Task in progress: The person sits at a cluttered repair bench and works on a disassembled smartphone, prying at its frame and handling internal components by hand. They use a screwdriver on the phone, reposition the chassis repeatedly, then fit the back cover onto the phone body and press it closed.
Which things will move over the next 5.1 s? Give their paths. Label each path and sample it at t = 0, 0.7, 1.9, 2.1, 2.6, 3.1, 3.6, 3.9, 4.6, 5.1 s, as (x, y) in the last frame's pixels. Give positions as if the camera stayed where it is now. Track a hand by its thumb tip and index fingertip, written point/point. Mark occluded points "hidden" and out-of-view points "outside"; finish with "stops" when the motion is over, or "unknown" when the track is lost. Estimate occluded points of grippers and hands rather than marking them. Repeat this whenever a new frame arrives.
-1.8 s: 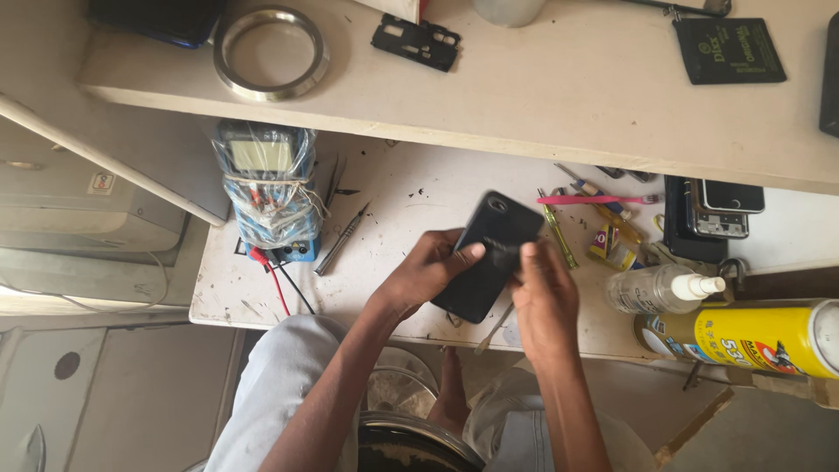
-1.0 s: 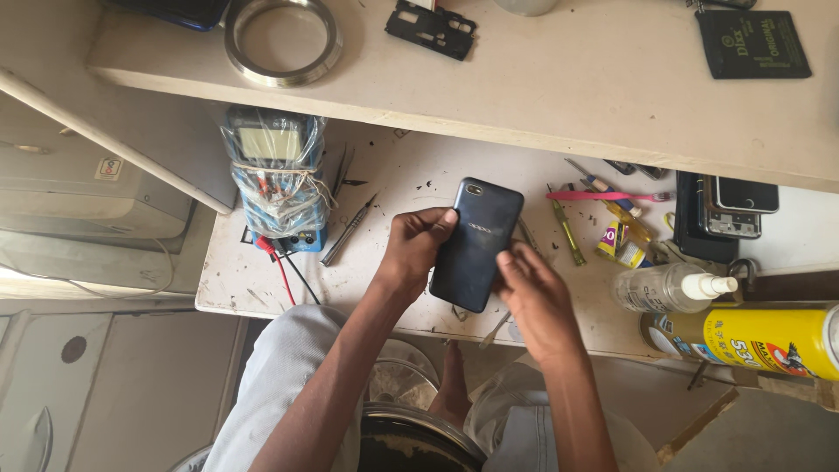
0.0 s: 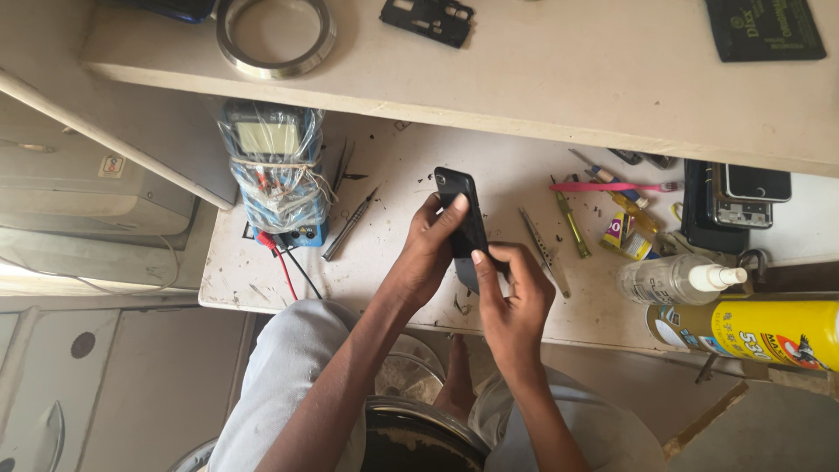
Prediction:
black Oppo smartphone: (463, 228) (452, 223) (438, 214) (430, 208) (465, 212) (484, 226) (478, 226) (495, 227) (479, 227) (471, 233)
left hand: (457, 204)/(463, 198) (440, 193)/(451, 195) (416, 185)/(430, 194) (394, 176)/(415, 184) (459, 190)/(382, 161) (495, 226)/(487, 210) (522, 241)/(509, 217) (497, 219)/(484, 213) (477, 203)/(471, 203) (447, 204)/(444, 213)
right hand: (478, 256)/(485, 253) (471, 257)/(480, 248) (478, 250)/(483, 248) (472, 255)/(478, 244) (511, 244)/(513, 238) (526, 245)/(528, 228) (526, 243)/(524, 241) (523, 244)/(521, 227) (514, 237)/(514, 220) (497, 235)/(498, 232)

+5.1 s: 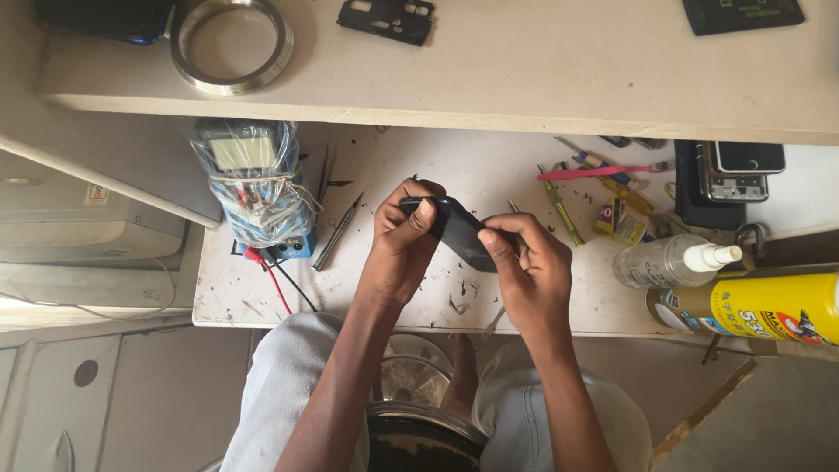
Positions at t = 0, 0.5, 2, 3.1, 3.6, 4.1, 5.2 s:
black Oppo smartphone: (456, 232) (467, 230) (475, 222) (484, 237) (487, 239) (455, 234) (459, 197)
left hand: (429, 205)/(428, 213) (421, 196)/(419, 177) (450, 206)/(438, 200) (482, 240)/(471, 230) (486, 243)/(480, 232) (425, 215)/(433, 220) (427, 189)/(480, 200)
right hand: (483, 232)/(485, 228) (486, 241)/(496, 232) (507, 236)/(511, 223) (501, 246)/(503, 241) (496, 243)/(499, 240) (452, 260)/(454, 239) (437, 255)/(475, 197)

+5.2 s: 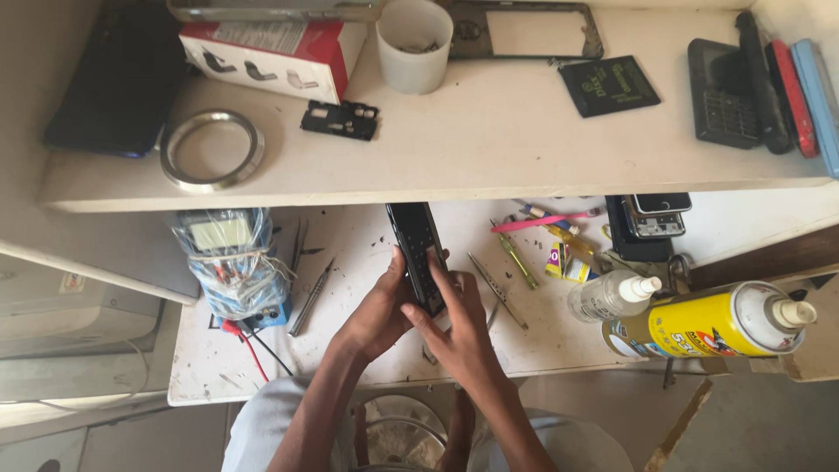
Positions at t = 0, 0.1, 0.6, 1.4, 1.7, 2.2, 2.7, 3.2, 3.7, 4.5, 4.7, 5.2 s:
black Oppo smartphone: (419, 256) (419, 253) (417, 257) (455, 293) outside hidden hidden hidden hidden hidden hidden hidden
left hand: (390, 251)/(440, 256) (389, 251)/(431, 260) (397, 253)/(418, 283) (401, 305)/(364, 264) stops
right hand: (405, 310)/(433, 255) (405, 312)/(430, 255) (409, 323)/(432, 257) (533, 357)/(460, 325) outside outside outside (453, 285)/(458, 261) (460, 264)/(463, 248) (537, 148)/(556, 113) (534, 137)/(558, 103) (458, 210)/(473, 176)

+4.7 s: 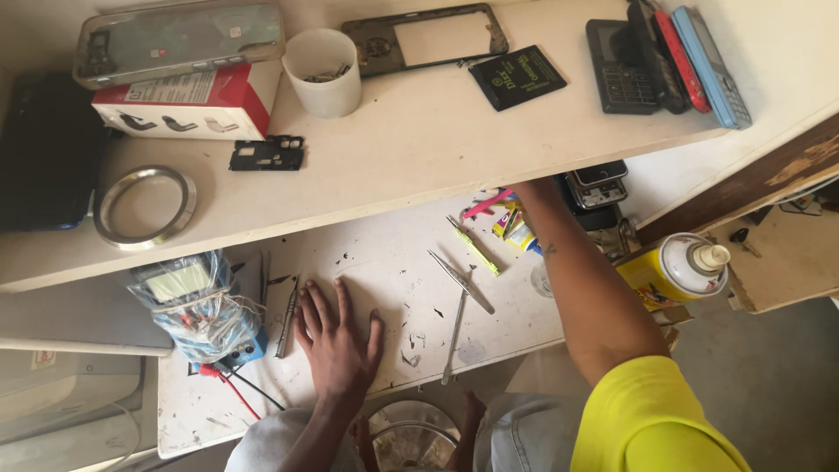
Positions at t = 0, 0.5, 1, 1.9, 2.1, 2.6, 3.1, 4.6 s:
gold Samsung smartphone: hidden (434, 208) (410, 291) (414, 265) (418, 265) (407, 257) (410, 259) (402, 261)
left hand: (376, 316)/(335, 279) (378, 318)/(334, 279) (370, 317)/(331, 279) (388, 271)/(407, 280) (398, 287)/(411, 278) (397, 284)/(405, 271) (400, 291)/(407, 280) (391, 280)/(399, 268)
right hand: (468, 133)/(484, 97) (407, 216)/(416, 181) (437, 260)/(385, 278) (415, 261)/(420, 246) (416, 267)/(425, 242) (407, 288)/(418, 235) (406, 300)/(421, 245) (401, 296)/(402, 261)

